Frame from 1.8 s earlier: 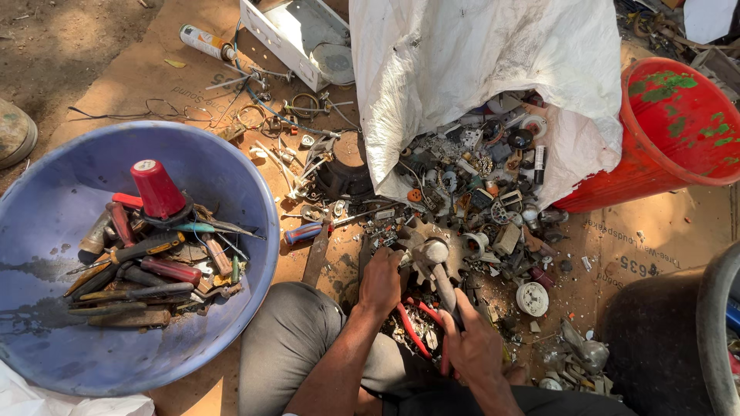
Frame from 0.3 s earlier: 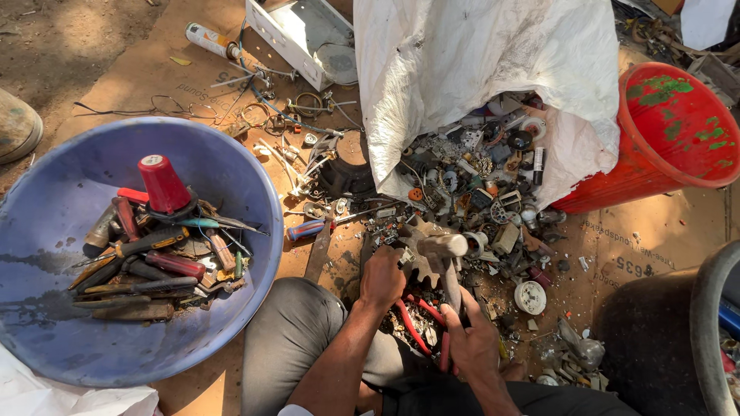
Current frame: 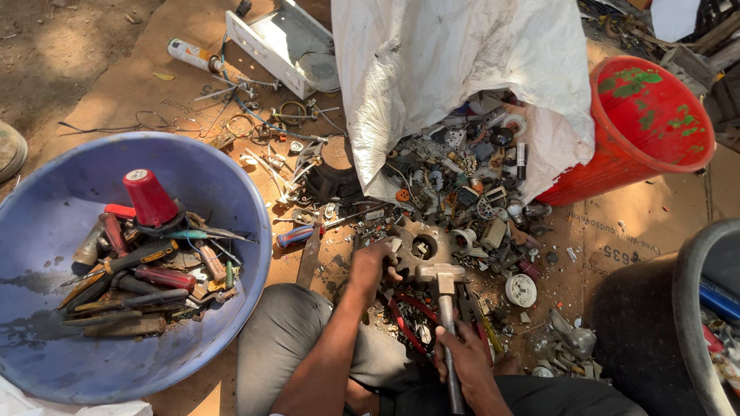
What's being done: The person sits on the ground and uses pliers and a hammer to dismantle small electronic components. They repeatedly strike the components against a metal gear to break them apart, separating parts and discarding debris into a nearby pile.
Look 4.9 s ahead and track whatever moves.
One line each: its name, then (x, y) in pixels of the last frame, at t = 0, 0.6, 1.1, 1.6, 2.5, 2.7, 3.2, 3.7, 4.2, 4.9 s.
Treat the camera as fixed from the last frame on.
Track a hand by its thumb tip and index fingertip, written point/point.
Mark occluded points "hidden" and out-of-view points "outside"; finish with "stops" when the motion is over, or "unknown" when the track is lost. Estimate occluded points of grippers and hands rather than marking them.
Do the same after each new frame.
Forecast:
small white electrical component: (393, 246) (415, 273) (409, 276) (408, 272) (415, 266) (416, 266) (418, 266) (423, 274) stops
pliers with red and black handles: (445, 337) (445, 337) (445, 337) (463, 326) (428, 328) (429, 329) (435, 324) (440, 335) (436, 329) (429, 331)
left hand: (387, 245)/(399, 250) (400, 264)/(420, 259) (397, 263)/(412, 264) (394, 260)/(411, 253) (406, 266)/(418, 254) (408, 269)/(420, 254) (413, 269)/(426, 257) (416, 282)/(431, 265) (420, 275)/(433, 263) (431, 278)/(433, 263)
right hand: (439, 327)/(437, 323) (449, 330)/(470, 305) (462, 322)/(478, 310) (462, 323)/(461, 326) (428, 373)/(420, 338) (431, 373)/(420, 344) (437, 370)/(437, 335) (457, 379)/(436, 345) (444, 373)/(431, 348) (424, 373)/(418, 360)

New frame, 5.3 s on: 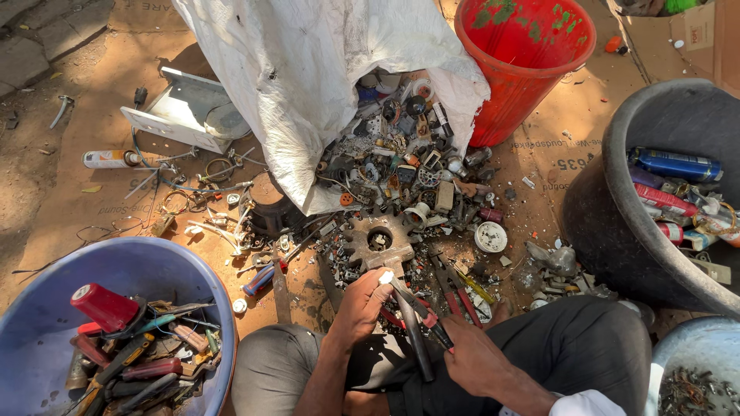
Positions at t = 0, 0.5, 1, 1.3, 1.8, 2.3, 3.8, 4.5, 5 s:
small white electrical component: (386, 277) (375, 284) (392, 292) (375, 289) (375, 287) (376, 289) (372, 293) (371, 296) (369, 290)
pliers with red and black handles: (428, 319) (407, 335) (428, 346) (416, 344) (406, 340) (405, 338) (405, 340) (408, 347) (405, 339)
left hand: (390, 284)/(394, 280) (375, 280)/(380, 282) (387, 278)/(404, 285) (351, 275)/(389, 292) (362, 277)/(384, 283) (365, 278)/(383, 286) (359, 269)/(381, 295) (363, 273)/(380, 298) (354, 270)/(376, 290)
right hand: (451, 350)/(445, 338) (417, 380)/(420, 373) (460, 393)/(453, 380) (438, 400)/(414, 369) (419, 389)/(408, 375) (425, 383)/(409, 368) (423, 380)/(416, 359) (435, 389)/(431, 380) (423, 380)/(401, 340)

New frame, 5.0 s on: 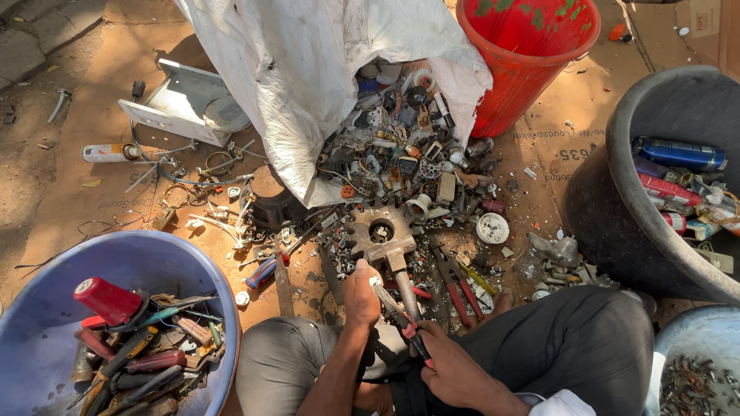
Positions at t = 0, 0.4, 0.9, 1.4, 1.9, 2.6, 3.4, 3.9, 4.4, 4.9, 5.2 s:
small white electrical component: (373, 282) (377, 285) hidden hidden hidden hidden hidden (394, 305) (401, 302) (395, 295) (380, 269)
pliers with red and black handles: (409, 330) (411, 332) (421, 327) (437, 330) (448, 337) (437, 338) (439, 351) (436, 352) (428, 352) (420, 346) (423, 339)
left hand: (359, 262)/(381, 282) (363, 266)/(380, 283) (383, 269)/(397, 298) (387, 269)/(411, 288) (387, 274)/(409, 314) (380, 265)/(397, 304) (394, 276)/(414, 309) (392, 279)/(413, 303) (403, 292)/(417, 300) (391, 284)/(400, 283) (374, 271)/(378, 261)
right hand: (427, 371)/(406, 331) (431, 364)/(425, 351) (450, 349)/(442, 331) (466, 347)/(458, 336) (480, 361)/(465, 344) (472, 369)/(443, 339) (472, 378)/(468, 376) (467, 396)/(463, 386) (446, 394)/(436, 385) (443, 389)/(429, 371) (443, 384)/(420, 355)

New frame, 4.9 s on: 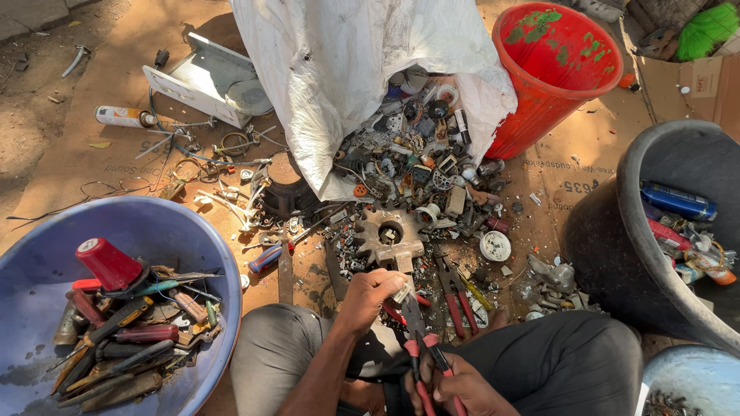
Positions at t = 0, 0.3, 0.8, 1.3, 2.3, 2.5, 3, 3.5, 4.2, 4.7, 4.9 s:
small white electrical component: (401, 292) (387, 266) (390, 264) (366, 257) (368, 259) (375, 256) (383, 260) (384, 259) (389, 262) stops
pliers with red and black handles: (422, 344) (425, 339) (422, 332) (413, 325) (388, 341) stops
small yellow screwdriver: (474, 291) (474, 291) (474, 291) (474, 291) (463, 279) (423, 286) (411, 289) (405, 281) stops
left hand: (399, 281)/(406, 282) (382, 267)/(386, 259) (389, 272)/(393, 257) (364, 256)/(360, 251) (358, 252)/(366, 250) (365, 254)/(371, 253) (380, 262)/(380, 260) (383, 266)/(383, 257) (390, 270)/(386, 259) (386, 270)/(384, 271) (380, 262)/(382, 267)
right hand: (438, 389)/(425, 370) (437, 384)/(416, 355) (445, 380)/(416, 354) (428, 366)/(422, 355) (465, 279)/(474, 276) (427, 293)/(421, 278) (405, 289)/(400, 269) (404, 292)/(409, 281) (406, 293)/(409, 278) (403, 293)/(408, 287) (403, 294)/(402, 276)

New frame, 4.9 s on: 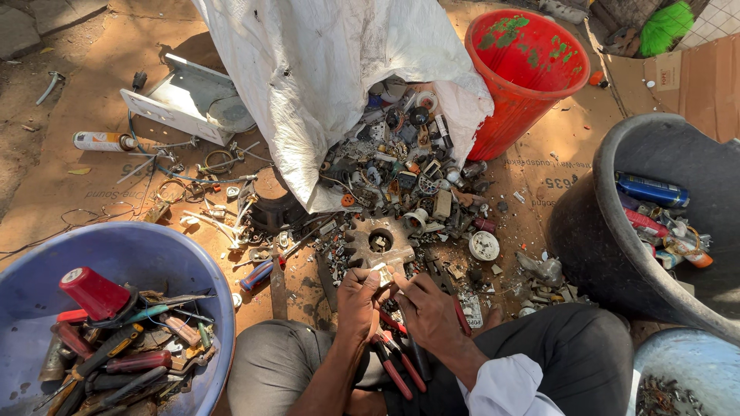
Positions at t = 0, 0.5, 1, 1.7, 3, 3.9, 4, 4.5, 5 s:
small white electrical component: (382, 274) (384, 277) (383, 279) (383, 277) (383, 279) (355, 261) (346, 260) (350, 267) (353, 266)
pliers with red and black handles: (386, 346) (386, 346) (386, 346) (386, 346) (386, 346) (386, 348) (390, 339) (378, 337) (376, 329)
small yellow screwdriver: (399, 289) (412, 315) hidden hidden (398, 320) (430, 331) stops
left hand: (374, 269)/(376, 274) (375, 268)/(393, 262) (370, 273)/(384, 266) (369, 270)/(386, 259) (372, 269)/(386, 261) (344, 262)/(357, 243) (334, 262)/(348, 241) (336, 274)/(355, 252) (341, 273)/(359, 250)
right hand: (399, 299)/(396, 282) (403, 291)/(392, 288) (391, 298)/(397, 287) (395, 289)/(387, 280) (391, 292)/(394, 294) (392, 365)/(403, 366) (401, 360)/(409, 361) (403, 379)/(373, 333) (399, 370)/(380, 345)

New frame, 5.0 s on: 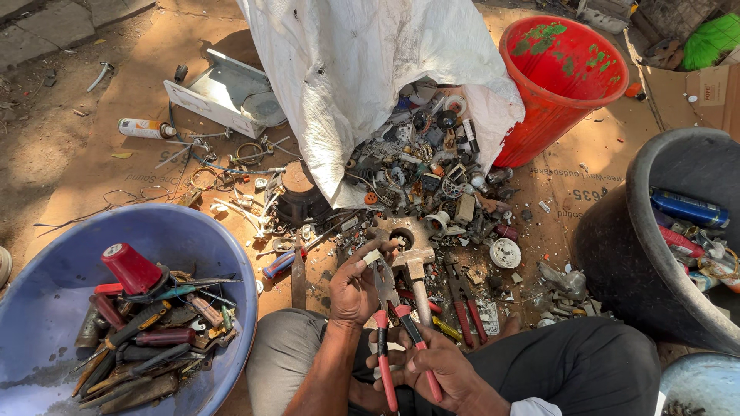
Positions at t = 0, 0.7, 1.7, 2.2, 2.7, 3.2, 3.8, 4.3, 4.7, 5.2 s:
pliers with red and black handles: (393, 318) (395, 325) (399, 320) (398, 319) (400, 323) (400, 318) (411, 307) (415, 307) (415, 306) (418, 301)
left hand: (360, 264)/(379, 243) (361, 259)/(381, 249) (365, 261)/(381, 247) (367, 261)/(381, 247) (375, 265)/(390, 251) (373, 261)/(384, 247) (376, 259)/(376, 246) (382, 260)/(384, 253) (380, 260)/(380, 253) (363, 256)/(364, 247)
right hand: (412, 362)/(394, 337) (412, 371)/(405, 350) (424, 373)/(389, 327) (423, 366)/(386, 330) (416, 375)/(412, 356) (418, 367)/(402, 341) (418, 344)/(420, 311) (419, 343)/(421, 317) (421, 337)/(417, 312) (422, 338)/(419, 322)

